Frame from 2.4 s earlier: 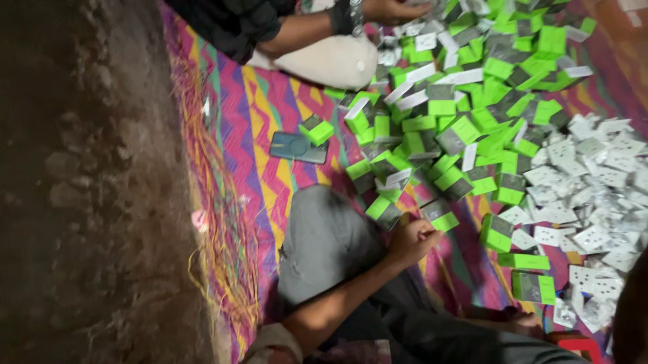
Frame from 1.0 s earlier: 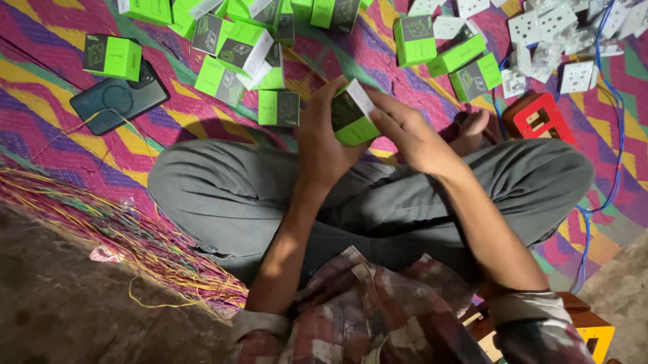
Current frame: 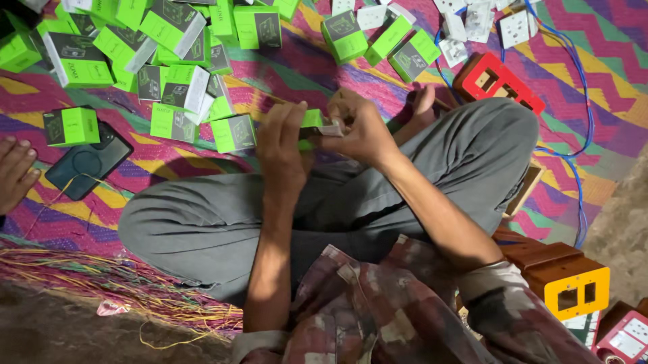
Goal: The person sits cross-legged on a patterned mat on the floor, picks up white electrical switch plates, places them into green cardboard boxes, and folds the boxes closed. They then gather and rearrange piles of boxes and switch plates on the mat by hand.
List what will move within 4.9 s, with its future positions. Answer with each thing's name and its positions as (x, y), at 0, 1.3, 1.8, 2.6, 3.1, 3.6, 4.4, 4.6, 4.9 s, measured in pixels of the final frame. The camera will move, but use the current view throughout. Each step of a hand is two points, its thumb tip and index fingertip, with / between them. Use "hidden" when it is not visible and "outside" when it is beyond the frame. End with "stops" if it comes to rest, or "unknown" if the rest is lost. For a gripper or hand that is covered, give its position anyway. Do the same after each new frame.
green and grey cardboard box: (314, 128) (303, 111) (321, 102) (316, 108) (325, 118) (272, 121) hidden hidden hidden
left hand: (309, 134)/(301, 104) (310, 118)/(291, 92) (327, 123)/(295, 85) (332, 140)/(273, 85) (331, 149)/(275, 94) (249, 129)/(232, 89) (326, 96)/(318, 88) (340, 100)/(329, 95) (333, 102)/(322, 93)
right hand: (316, 142)/(340, 119) (324, 166)/(323, 134) (327, 117)/(338, 95) (339, 94)/(326, 91) (341, 94)/(313, 105) outside unknown

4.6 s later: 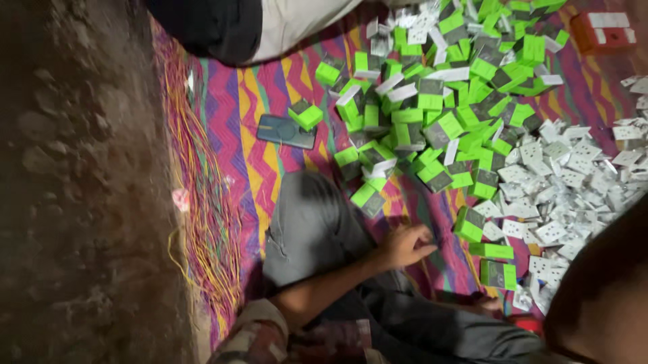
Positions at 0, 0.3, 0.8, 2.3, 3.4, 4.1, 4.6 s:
green and grey cardboard box: (469, 223) (469, 223) (469, 223) (425, 218) (421, 231) (409, 226) (411, 233)
left hand: (433, 249)/(428, 240) (428, 246)/(425, 235) (423, 249)/(424, 243) (401, 218)/(398, 216) (422, 249)/(411, 213) (415, 239)/(401, 202) (416, 247)/(402, 207)
right hand: (446, 107)/(461, 26) (324, 228)/(321, 198) (443, 255)/(457, 240) (413, 237)/(437, 212) (418, 251)/(444, 228) (404, 251)/(429, 223) (410, 249)/(430, 223)

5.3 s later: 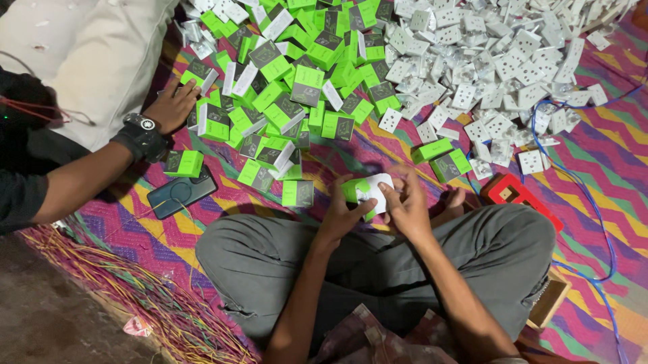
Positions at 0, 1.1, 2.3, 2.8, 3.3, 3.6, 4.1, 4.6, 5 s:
green and grey cardboard box: (364, 193) (367, 188) (325, 185) (356, 201) hidden hidden hidden hidden hidden
green and grey cardboard box: (431, 150) (431, 150) (431, 150) (431, 150) (431, 150) (431, 150) (431, 150) (456, 141) (427, 129)
left hand: (372, 204)/(350, 176) (387, 220)/(347, 164) (312, 191)/(313, 168) (334, 188)/(338, 186) (362, 172)/(358, 175) (356, 175)/(346, 169) (304, 186)/(309, 187) (294, 187)/(307, 189) (316, 183)/(321, 179)
right hand: (382, 188)/(385, 174) (385, 182)/(376, 171) (500, 91)/(479, 85) (367, 202)/(375, 183) (412, 141)/(362, 93) (329, 244)/(310, 241) (386, 195)/(392, 173) (427, 151)/(467, 130) (425, 125)/(450, 118)

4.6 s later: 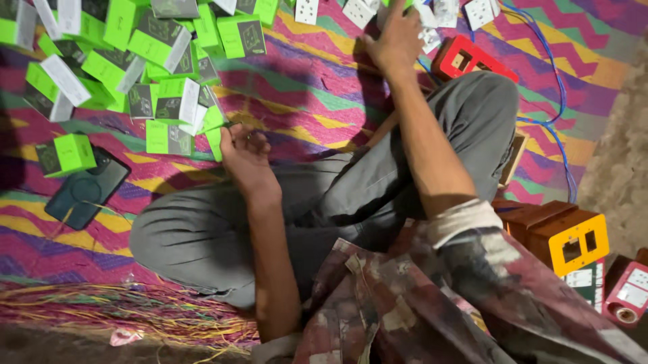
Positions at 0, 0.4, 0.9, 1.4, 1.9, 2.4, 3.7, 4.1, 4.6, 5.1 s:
green and grey cardboard box: (393, 10) (355, 5) (291, 111) (294, 116) (286, 122) (297, 123) (301, 122) (312, 127) (311, 121) (316, 121)
left hand: (223, 134)/(240, 131) (247, 121)/(251, 112) (308, 122)/(271, 92) (305, 121)/(264, 93) (307, 124)/(262, 99) (321, 121)/(274, 102) (329, 135)/(291, 99) (334, 143)/(296, 95) (337, 143)/(285, 93) (336, 146)/(266, 103)
right hand: (363, 35)/outside outside (328, 94)/(318, 93) (319, 109)/(310, 94) (316, 135)/(300, 100) (329, 119)/(307, 94) (319, 123)/(302, 103) (319, 108)/(333, 99) (329, 104)/(325, 96) (321, 105)/(299, 109)

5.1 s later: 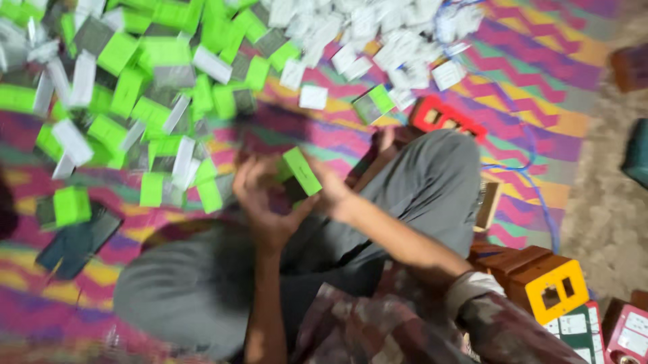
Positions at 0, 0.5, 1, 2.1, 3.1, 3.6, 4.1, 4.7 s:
green and grey cardboard box: (300, 174) (296, 180) (295, 186) (212, 201) (252, 189) (330, 155) hidden hidden
left hand: (319, 197)/(253, 159) (320, 202)/(267, 168) (318, 208)/(259, 183) (167, 214)/(180, 183) (211, 194)/(229, 177) (281, 166)/(275, 167) (277, 141)/(289, 142) (266, 162)/(269, 155)
right hand: (308, 157)/(288, 160) (300, 155)/(281, 163) (298, 159)/(279, 170) (301, 150)/(308, 158) (372, 22)/(333, 27) (338, 149)/(338, 139) unknown

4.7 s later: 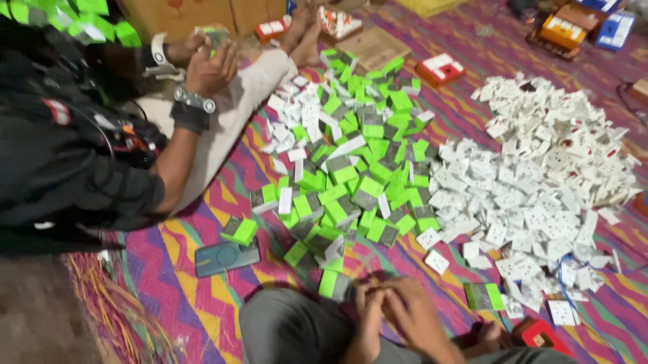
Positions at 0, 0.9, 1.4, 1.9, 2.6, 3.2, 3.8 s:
green and grey cardboard box: (335, 285) (335, 285) (345, 286) (401, 279) (397, 301) (408, 301) (412, 294)
left hand: (368, 287)/(372, 284) (308, 276)/(311, 278) (317, 274)/(320, 277) (409, 308)/(377, 262) (381, 312)/(394, 281) (398, 317)/(398, 277) (421, 320)/(390, 266)
right hand: (389, 300)/(387, 289) (347, 313)/(357, 277) (345, 309)/(359, 279) (422, 292)/(411, 287) (401, 321)/(404, 292) (423, 307)/(417, 290) (433, 297)/(424, 300)

